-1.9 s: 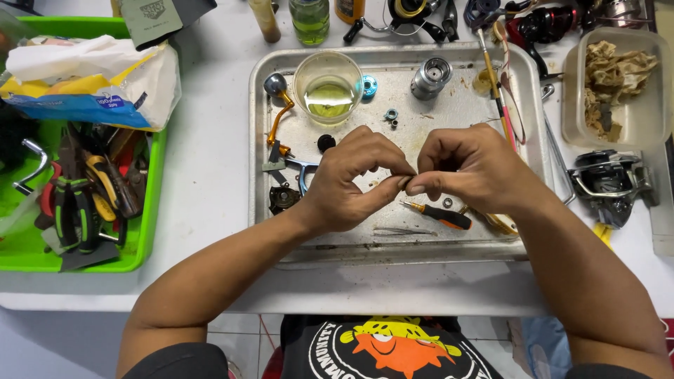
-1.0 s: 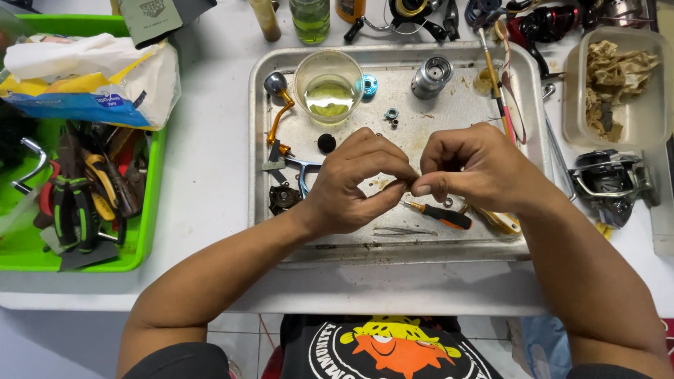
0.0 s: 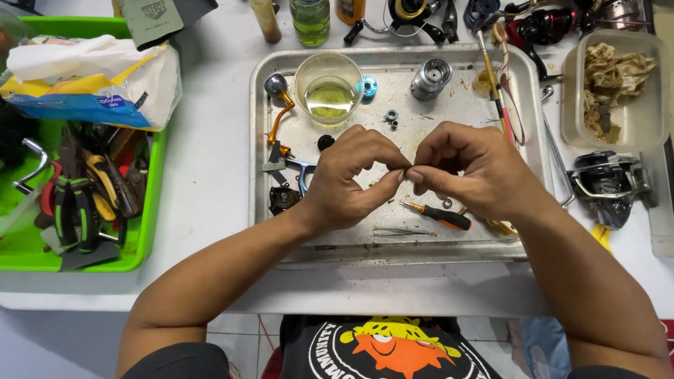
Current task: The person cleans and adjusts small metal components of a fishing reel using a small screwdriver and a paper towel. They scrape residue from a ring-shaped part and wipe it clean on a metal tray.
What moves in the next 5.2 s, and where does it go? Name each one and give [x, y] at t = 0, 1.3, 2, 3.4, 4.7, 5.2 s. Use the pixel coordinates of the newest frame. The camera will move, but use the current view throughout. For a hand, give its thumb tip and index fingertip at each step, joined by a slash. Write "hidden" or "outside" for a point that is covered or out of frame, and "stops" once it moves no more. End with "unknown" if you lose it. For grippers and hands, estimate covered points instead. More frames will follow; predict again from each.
small dark strip of sandpaper: [408, 173] [414, 155] [414, 168] [415, 151] [412, 185] [415, 195]
tiny ring-shaped metal reel part: hidden [407, 167] [399, 167] [400, 165] [409, 185] [412, 194]
left hand: [406, 169]/[412, 169] [403, 171]/[407, 166] [389, 168]/[397, 164] [396, 169]/[397, 167] [404, 184]/[406, 184] [409, 195]/[411, 196]
right hand: [410, 179]/[414, 169] [414, 159]/[429, 153] [427, 172]/[430, 166] [429, 163]/[418, 134] [413, 197]/[416, 180] [415, 207]/[427, 189]

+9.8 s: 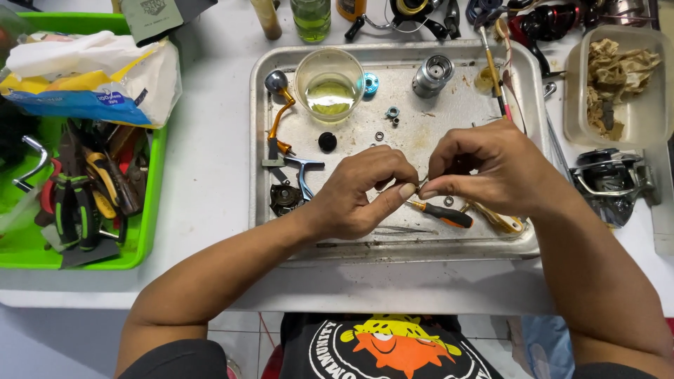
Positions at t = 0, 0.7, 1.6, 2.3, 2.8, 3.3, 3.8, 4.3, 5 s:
left hand: [413, 188]/[413, 190] [416, 191]/[419, 192] [409, 184]/[411, 190] [409, 179]/[412, 192] [408, 174]/[413, 187] [410, 181]/[417, 194] stops
right hand: [422, 198]/[433, 183] [417, 209]/[426, 190] [424, 196]/[434, 182] [419, 184]/[429, 174] [412, 207]/[422, 193] [412, 194]/[422, 179] [412, 195]/[424, 182] [412, 189]/[424, 176] [418, 198]/[429, 182]

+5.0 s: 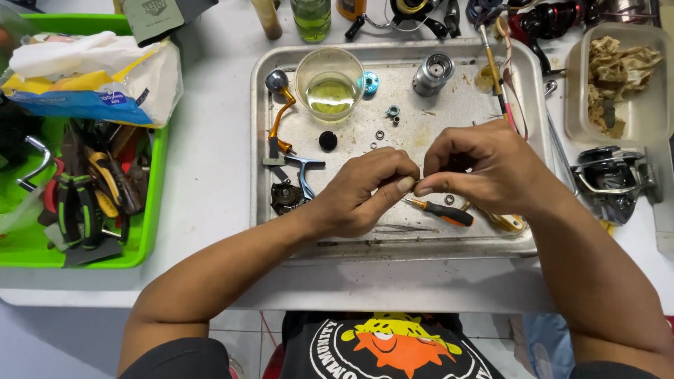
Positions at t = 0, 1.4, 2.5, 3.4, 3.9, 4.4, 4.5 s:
right hand: [418, 196]/[430, 180] [430, 192]/[440, 176] [411, 201]/[425, 189] [411, 191]/[422, 180] [416, 179]/[427, 171] [410, 192]/[424, 181] [409, 191]/[423, 181]

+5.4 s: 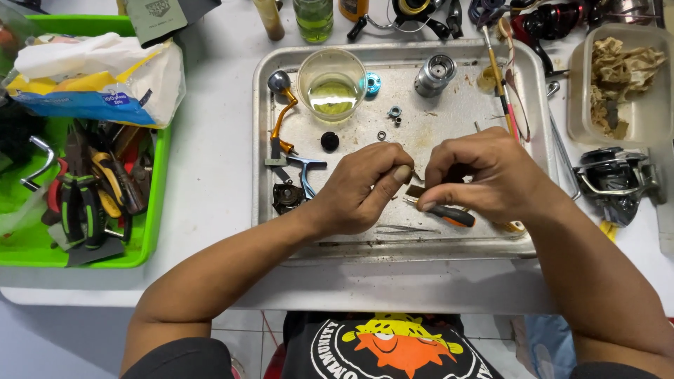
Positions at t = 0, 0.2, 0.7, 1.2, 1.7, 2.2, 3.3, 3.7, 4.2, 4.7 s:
small black and orange screwdriver: [445, 213] [445, 213] [445, 213] [445, 213] [445, 213] [445, 213] [445, 213] [428, 207] [449, 183] [453, 175]
small dark strip of sandpaper: [416, 192] [418, 187] [419, 184] [425, 165] [422, 188] [428, 179] [458, 150] stops
tiny ring-shaped metal reel part: [412, 171] [413, 173] [416, 180] [416, 175] [418, 185] [411, 169] [404, 161] [405, 161] [403, 165] [408, 168]
left hand: [404, 165]/[416, 177] [412, 181]/[420, 191] [412, 179]/[418, 190] [406, 175]/[417, 188] [409, 180]/[420, 193] [398, 165]/[410, 183] [399, 160]/[402, 165] [398, 163]/[404, 164] [396, 167]/[406, 165] [400, 171]/[407, 168]
right hand: [413, 204]/[427, 191] [410, 191]/[423, 179] [414, 184]/[429, 174] [423, 174]/[438, 168] [413, 192]/[428, 184] [418, 185]/[432, 178] [465, 146]/[475, 133] [432, 221]/[447, 203] [439, 198]/[437, 180] [439, 178]/[433, 166]

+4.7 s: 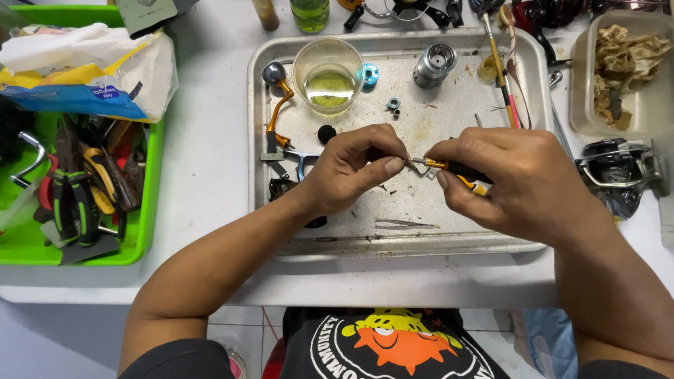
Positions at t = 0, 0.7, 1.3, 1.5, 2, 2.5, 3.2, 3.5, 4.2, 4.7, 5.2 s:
small black and orange screwdriver: [453, 168] [461, 184] [436, 181] [434, 181] [435, 180] [450, 193] [460, 187] [456, 179] [453, 183] [457, 182] [450, 183]
tiny ring-shaped metal reel part: [406, 161] [416, 173] [401, 158] [399, 157] [399, 155] [407, 183] [414, 180] [409, 166] [408, 168] [403, 165] [405, 171]
left hand: [398, 165]/[406, 162] [413, 177]/[414, 177] [394, 162]/[397, 159] [392, 160]/[395, 157] [393, 159]/[398, 157] [398, 175]/[402, 181] [409, 178]/[409, 179] [402, 166]/[404, 168] [404, 167]/[406, 169] [396, 162]/[403, 169] [398, 169]/[407, 175]
right hand: [439, 171]/[433, 159] [450, 185]/[440, 171] [423, 178]/[417, 160] [420, 175]/[411, 158] [425, 176]/[417, 157] [441, 196]/[428, 185] [450, 193]/[435, 192] [448, 181]/[435, 170] [442, 188]/[429, 173] [448, 185]/[429, 171] [445, 179]/[417, 164]

